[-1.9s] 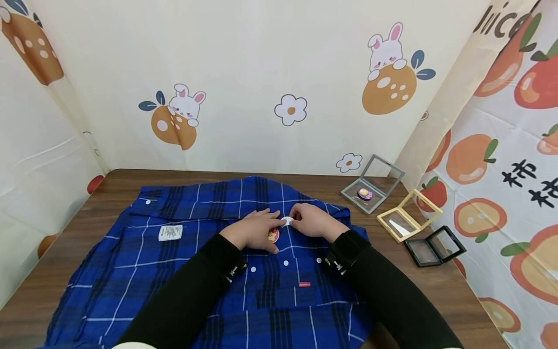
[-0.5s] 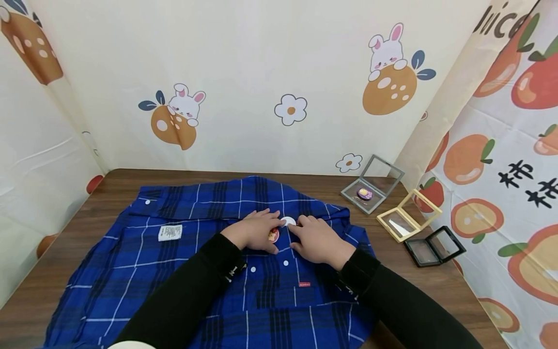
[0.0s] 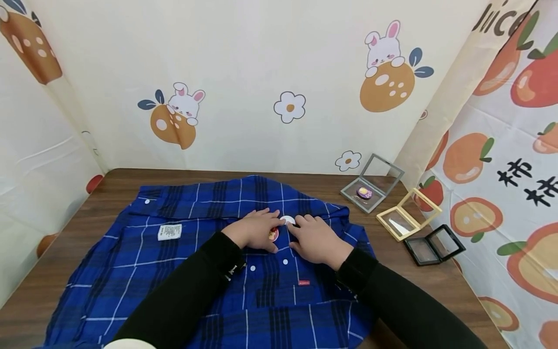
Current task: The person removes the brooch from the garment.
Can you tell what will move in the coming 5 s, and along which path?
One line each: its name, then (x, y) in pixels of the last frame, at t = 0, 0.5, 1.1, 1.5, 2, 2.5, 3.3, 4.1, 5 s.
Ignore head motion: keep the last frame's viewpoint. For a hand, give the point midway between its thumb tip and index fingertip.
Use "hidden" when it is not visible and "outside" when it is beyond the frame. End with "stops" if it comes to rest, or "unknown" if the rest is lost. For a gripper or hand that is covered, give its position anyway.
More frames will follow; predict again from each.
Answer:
right hand: (287, 237) (289, 233) (289, 231) (287, 225) stops

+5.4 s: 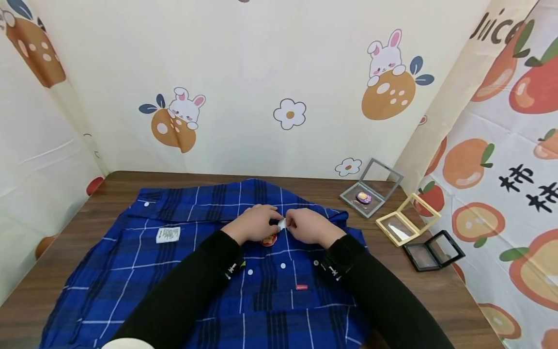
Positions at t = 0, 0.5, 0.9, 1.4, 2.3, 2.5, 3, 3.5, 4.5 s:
round orange brooch with white back: (282, 224) (285, 223) (287, 223) (285, 223) (277, 208) (277, 207) (279, 210) (283, 216) (285, 215)
left hand: (282, 225) (280, 223) (284, 223) (279, 224) (270, 211) (272, 213) (272, 216) (274, 222) (277, 221)
right hand: (288, 229) (292, 241) (296, 243) (296, 244) (297, 243) (293, 232) (281, 209) (284, 216) (285, 216)

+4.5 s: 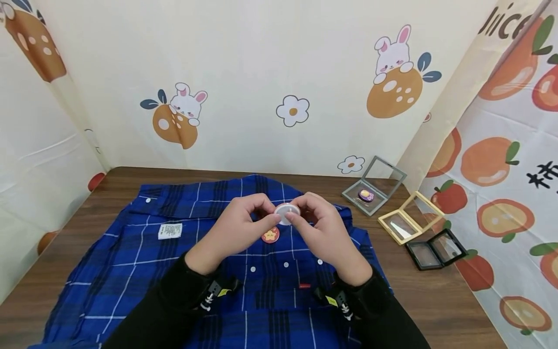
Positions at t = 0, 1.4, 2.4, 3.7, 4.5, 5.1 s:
round orange brooch with white back: (287, 213) (298, 253) (389, 223) (394, 222) (397, 224) (400, 226)
left hand: (279, 219) (295, 250) (232, 246) (232, 246) (231, 245) (243, 236)
right hand: (287, 214) (295, 256) (389, 228) (401, 231) (399, 224) (341, 218)

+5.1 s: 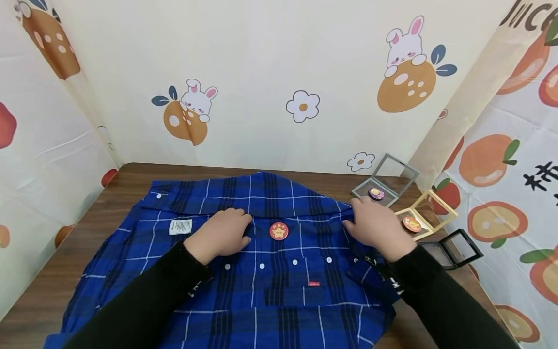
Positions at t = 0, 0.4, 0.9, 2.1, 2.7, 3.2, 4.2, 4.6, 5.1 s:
round red brooch with yellow design and white back: (278, 231) (278, 231) (278, 230) (276, 228) (275, 222) stops
left hand: (251, 232) (273, 227) (269, 230) (267, 229) (268, 227) (272, 225) unknown
right hand: (351, 215) (288, 223) (279, 230) (280, 232) (281, 226) (281, 222) (277, 228) (276, 235) (275, 238)

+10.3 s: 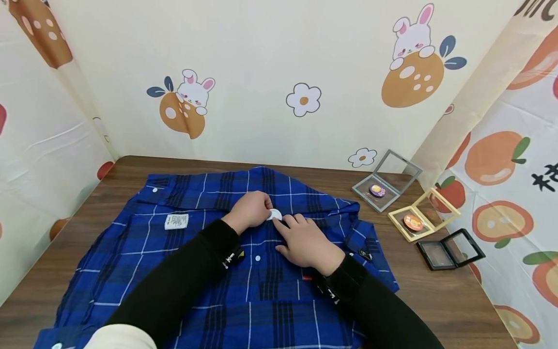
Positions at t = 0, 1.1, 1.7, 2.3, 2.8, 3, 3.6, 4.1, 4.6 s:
round red brooch with yellow design and white back: (274, 215) (263, 210) (274, 198) (279, 200) (279, 208) stops
left hand: (269, 214) (260, 206) (265, 200) (270, 203) (267, 212) (269, 213) stops
right hand: (273, 235) (277, 238) (283, 216) (282, 203) (279, 211) stops

